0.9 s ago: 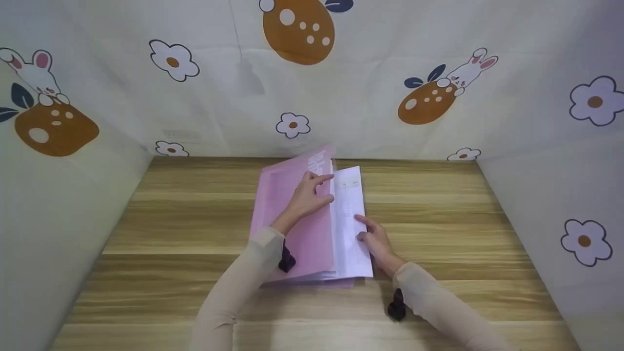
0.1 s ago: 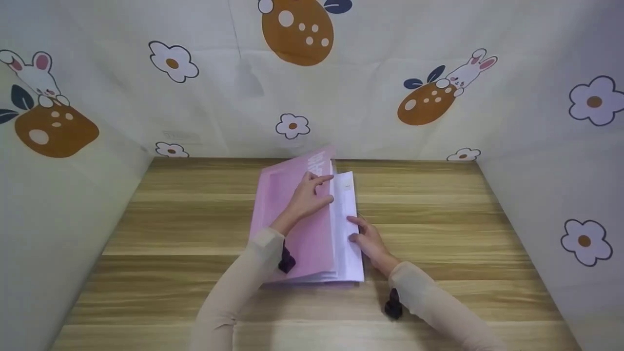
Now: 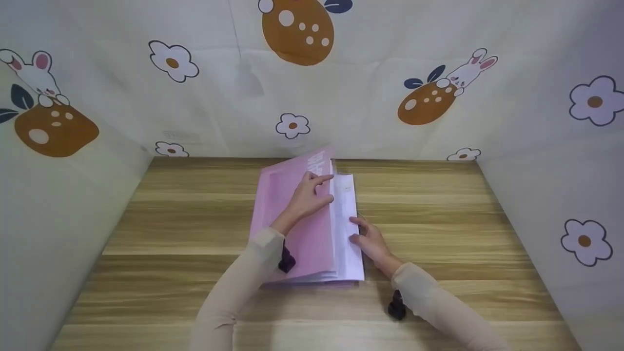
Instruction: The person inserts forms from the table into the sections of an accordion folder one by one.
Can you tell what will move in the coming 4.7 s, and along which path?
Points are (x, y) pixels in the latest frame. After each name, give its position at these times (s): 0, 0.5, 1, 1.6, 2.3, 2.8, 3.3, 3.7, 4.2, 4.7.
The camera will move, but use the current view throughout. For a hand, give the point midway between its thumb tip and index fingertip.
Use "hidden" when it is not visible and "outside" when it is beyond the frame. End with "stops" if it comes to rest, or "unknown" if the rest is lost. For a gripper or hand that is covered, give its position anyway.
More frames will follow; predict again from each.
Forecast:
left hand: (328, 189) (328, 189) (327, 189) (328, 189) (328, 188) (329, 189) (329, 190) (333, 193) (336, 198) (338, 204)
right hand: (348, 231) (353, 233) (345, 230) (339, 229) (337, 232) (338, 229) (355, 220) (373, 212) (389, 204) (404, 199)

